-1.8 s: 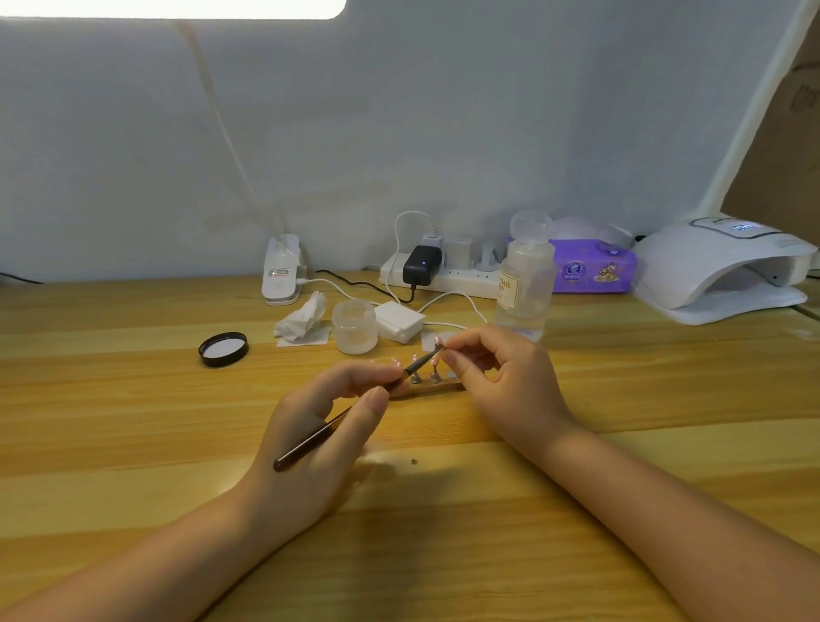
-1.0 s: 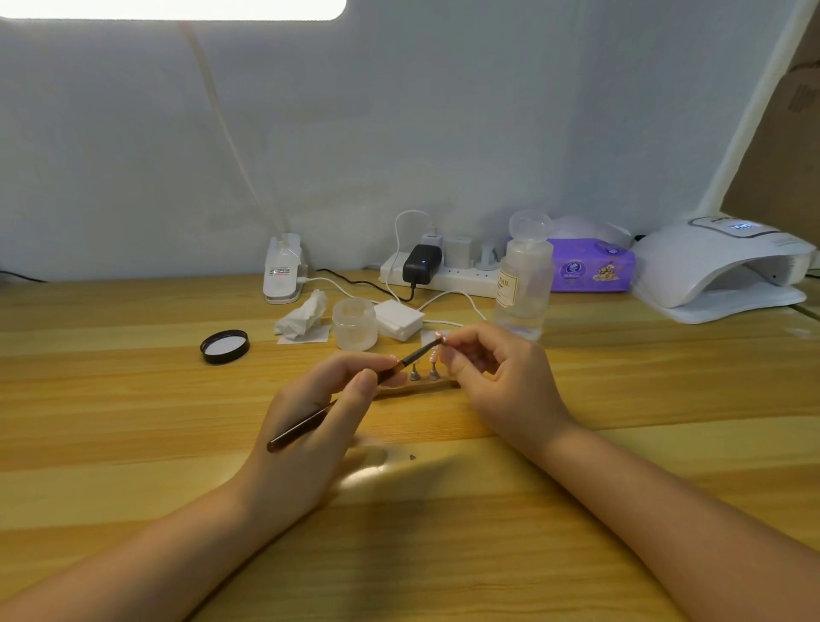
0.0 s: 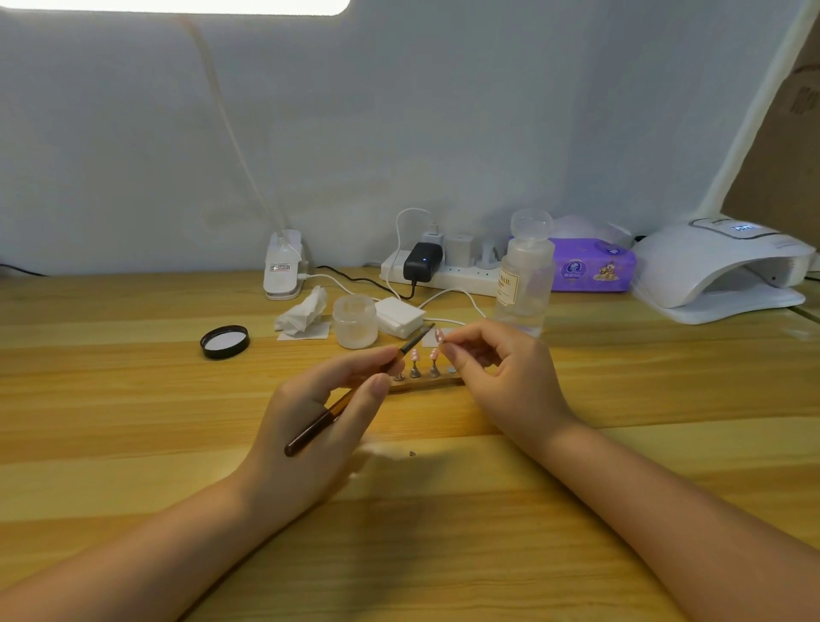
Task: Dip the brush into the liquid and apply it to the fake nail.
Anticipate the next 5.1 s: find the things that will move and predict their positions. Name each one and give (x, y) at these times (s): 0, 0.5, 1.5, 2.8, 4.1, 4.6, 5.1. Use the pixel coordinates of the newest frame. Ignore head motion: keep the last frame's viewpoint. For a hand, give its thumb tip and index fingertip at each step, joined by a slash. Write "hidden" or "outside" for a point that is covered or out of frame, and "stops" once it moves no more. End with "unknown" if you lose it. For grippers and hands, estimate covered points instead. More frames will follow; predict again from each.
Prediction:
brown nail brush: (360, 389) (360, 389) (357, 388) (367, 403) (370, 401) (363, 409) (360, 404)
left hand: (389, 381)/(400, 343) (395, 380)/(403, 349) (386, 379)/(400, 351) (388, 392)/(410, 363) (389, 392)/(411, 363) (384, 394)/(412, 370) (379, 387)/(405, 360)

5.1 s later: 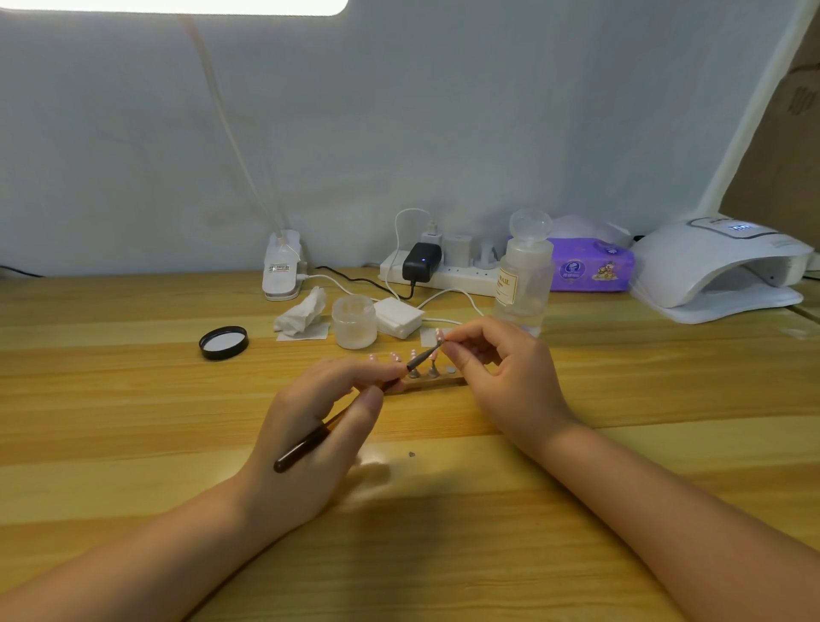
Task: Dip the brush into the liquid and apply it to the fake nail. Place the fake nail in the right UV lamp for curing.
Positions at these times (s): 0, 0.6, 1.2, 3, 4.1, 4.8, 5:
brown nail brush: (359, 405) (362, 392) (361, 409) hidden (326, 357) (643, 306) (650, 312)
wooden fake nail stand: (419, 382) (419, 382) (419, 382) (419, 382) (433, 330) (810, 309) outside
pink fake nail on metal peg: (441, 339) (440, 338) (442, 337) (455, 359) (485, 327) hidden hidden
left hand: (378, 388)/(404, 360) (393, 378)/(407, 349) (384, 390)/(410, 368) unknown
right hand: (447, 345)/(441, 338) (446, 345)/(441, 337) (449, 343)/(443, 336) (447, 356)/(450, 357) (465, 350)/(486, 341) (819, 338)/outside (816, 332)/outside

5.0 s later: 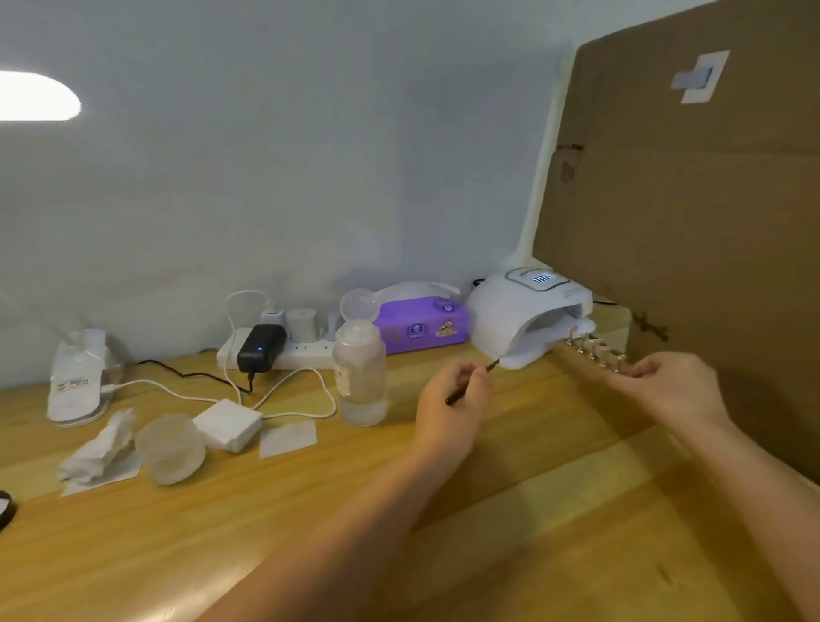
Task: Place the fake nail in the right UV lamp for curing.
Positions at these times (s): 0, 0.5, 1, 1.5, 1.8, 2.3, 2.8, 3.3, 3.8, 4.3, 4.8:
brown nail brush: (473, 382) (470, 388) (470, 390) (468, 390) (467, 391) (468, 387) (407, 431) (51, 522) outside outside outside
wooden fake nail stand: (598, 359) (573, 345) (561, 336) (551, 335) stops
left hand: (481, 372)/(492, 377) (482, 376)/(490, 380) (480, 378)/(481, 384) (477, 377)/(477, 380) (474, 379)/(476, 376) (475, 375)/(475, 376) (430, 432)/(432, 428) (27, 569)/(3, 541) outside outside outside
right hand: (597, 372)/(622, 383) (575, 358)/(592, 372) (545, 341)/(566, 344) (544, 286)/(532, 279) (538, 278)/(531, 278) (540, 310)/(539, 290) (438, 445)/(391, 390) (93, 510)/(53, 472) outside outside outside

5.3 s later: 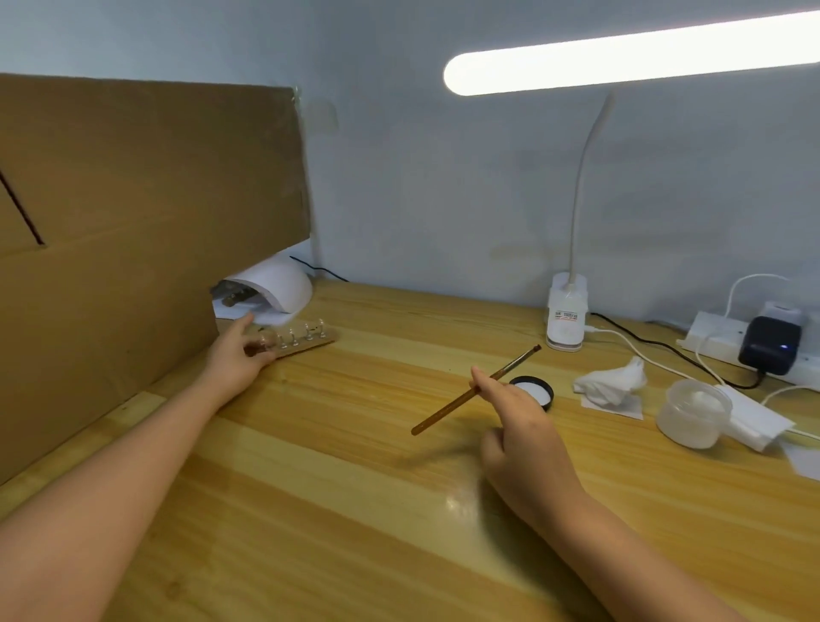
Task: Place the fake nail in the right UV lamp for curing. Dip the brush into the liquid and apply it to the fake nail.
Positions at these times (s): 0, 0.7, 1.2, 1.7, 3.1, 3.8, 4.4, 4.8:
brown nail brush: (477, 390) outside outside outside (773, 482) (696, 397) (682, 344) (688, 363)
wooden fake nail stand: (297, 344) (726, 445) outside outside stops
pink fake nail on metal peg: hidden (626, 407) (719, 483) hidden (774, 506) (796, 500) stops
left hand: (277, 355)/(251, 313) (634, 427)/(622, 349) (737, 513)/(700, 403) outside (814, 520)/(810, 490) (712, 382)/(748, 384) (692, 344)/(693, 356) (697, 360)/(692, 378)
right hand: (497, 425)/(474, 362) outside outside outside (770, 500)/(752, 490) (799, 506)/(778, 492) (804, 504)/(784, 496) (805, 505)/(779, 492)

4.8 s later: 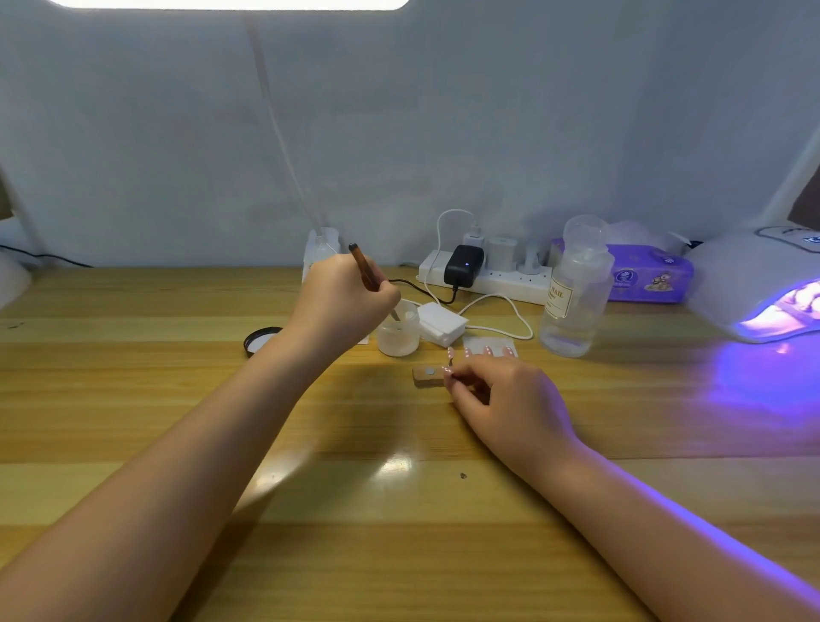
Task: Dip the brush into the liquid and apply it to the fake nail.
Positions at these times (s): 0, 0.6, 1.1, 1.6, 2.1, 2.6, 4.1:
brown nail brush: (375, 283) (370, 280) (364, 273) (361, 288) (385, 386) (393, 392) (384, 392)
pink fake nail on metal peg: (447, 372) (450, 370) (449, 367) (451, 357) (466, 344) stops
left hand: (381, 280)/(381, 296) (369, 269)/(369, 291) (366, 262)/(371, 279) (380, 274)/(385, 282) (405, 365)/(429, 355) (425, 374)/(433, 357) (410, 364)/(429, 360)
right hand: (450, 376)/(441, 372) (451, 374)/(442, 370) (448, 372)/(442, 369) (451, 369)/(445, 360) (463, 353)/(461, 341) stops

